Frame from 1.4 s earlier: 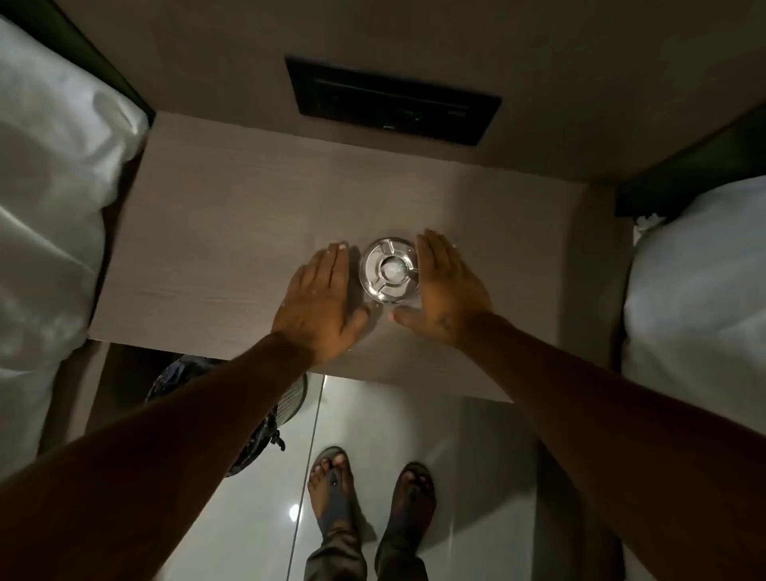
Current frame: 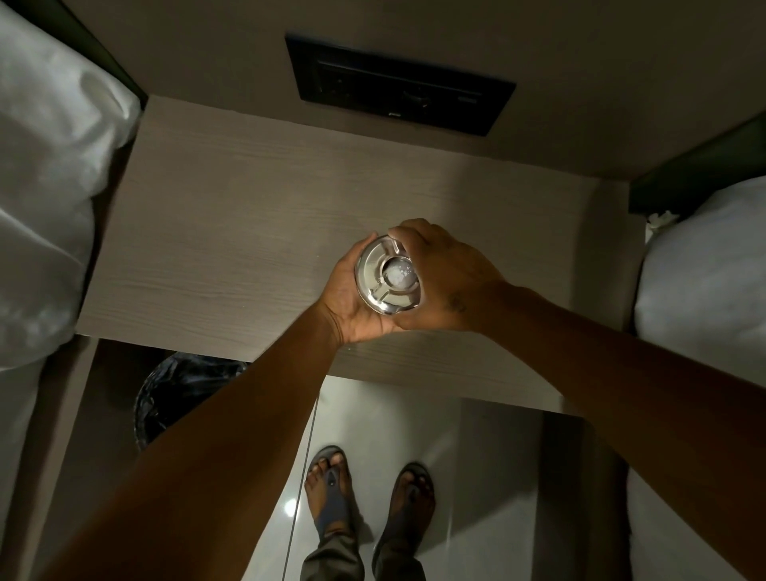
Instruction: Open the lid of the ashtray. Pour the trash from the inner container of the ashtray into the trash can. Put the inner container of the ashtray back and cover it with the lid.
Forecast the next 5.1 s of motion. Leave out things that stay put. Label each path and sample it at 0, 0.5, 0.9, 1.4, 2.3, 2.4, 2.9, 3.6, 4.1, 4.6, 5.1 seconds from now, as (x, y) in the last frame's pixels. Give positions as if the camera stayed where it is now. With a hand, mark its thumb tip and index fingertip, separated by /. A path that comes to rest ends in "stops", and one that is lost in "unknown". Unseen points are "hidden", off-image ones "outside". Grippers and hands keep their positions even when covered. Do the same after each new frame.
round steel ashtray lid with center hole: (393, 274) (388, 277) (398, 252) (402, 272) (397, 273) (397, 273) (397, 273) (397, 273) (397, 273) (386, 277) (396, 242)
round steel ashtray bowl: (391, 277) (386, 279) (364, 285) (337, 291) (201, 371) (171, 406) hidden hidden (194, 386) (332, 270) (373, 274)
left hand: (386, 238)/(429, 262) (388, 245)/(425, 270) (358, 247)/(405, 266) (325, 255)/(379, 280) (156, 351)/(222, 341) (138, 381)/(194, 371) (246, 370)/(235, 380) (237, 365)/(249, 374) (161, 349)/(224, 342) (311, 233)/(370, 261) (359, 236)/(407, 249)
right hand: (394, 322)/(392, 233) (394, 324)/(382, 234) (406, 306)/(398, 207) (403, 311)/(402, 237) (392, 325)/(455, 257) (391, 326)/(454, 256) (392, 326)/(453, 256) (393, 324)/(455, 257) (402, 328)/(449, 240) (385, 319)/(377, 246) (385, 299)/(387, 202)

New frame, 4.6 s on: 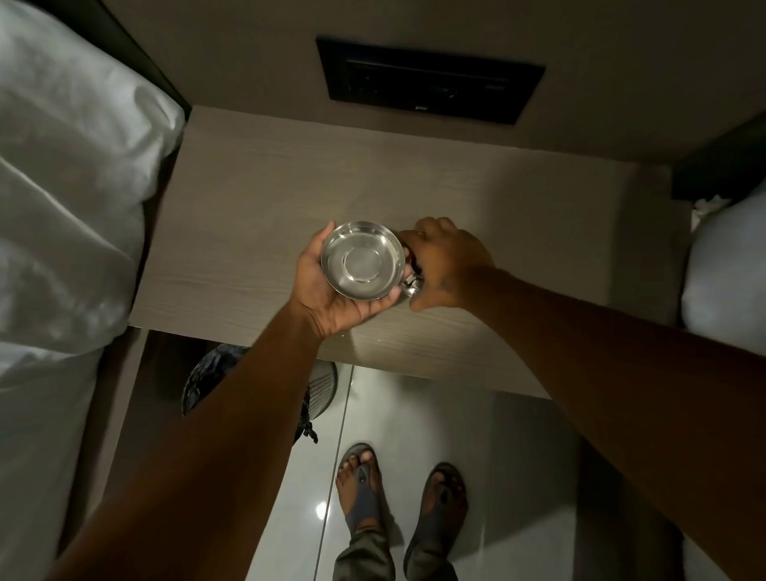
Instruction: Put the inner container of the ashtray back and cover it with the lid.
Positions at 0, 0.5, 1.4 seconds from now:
round steel ashtray lid with center hole: (414, 268) (424, 231) (407, 258)
round steel ashtray bowl: (361, 260) (401, 264) (407, 263)
left hand: (341, 223)/(399, 250) (387, 226)/(435, 239) (394, 229)/(439, 233)
right hand: (413, 309)/(405, 237) (414, 285)/(414, 191) (404, 299)/(407, 223)

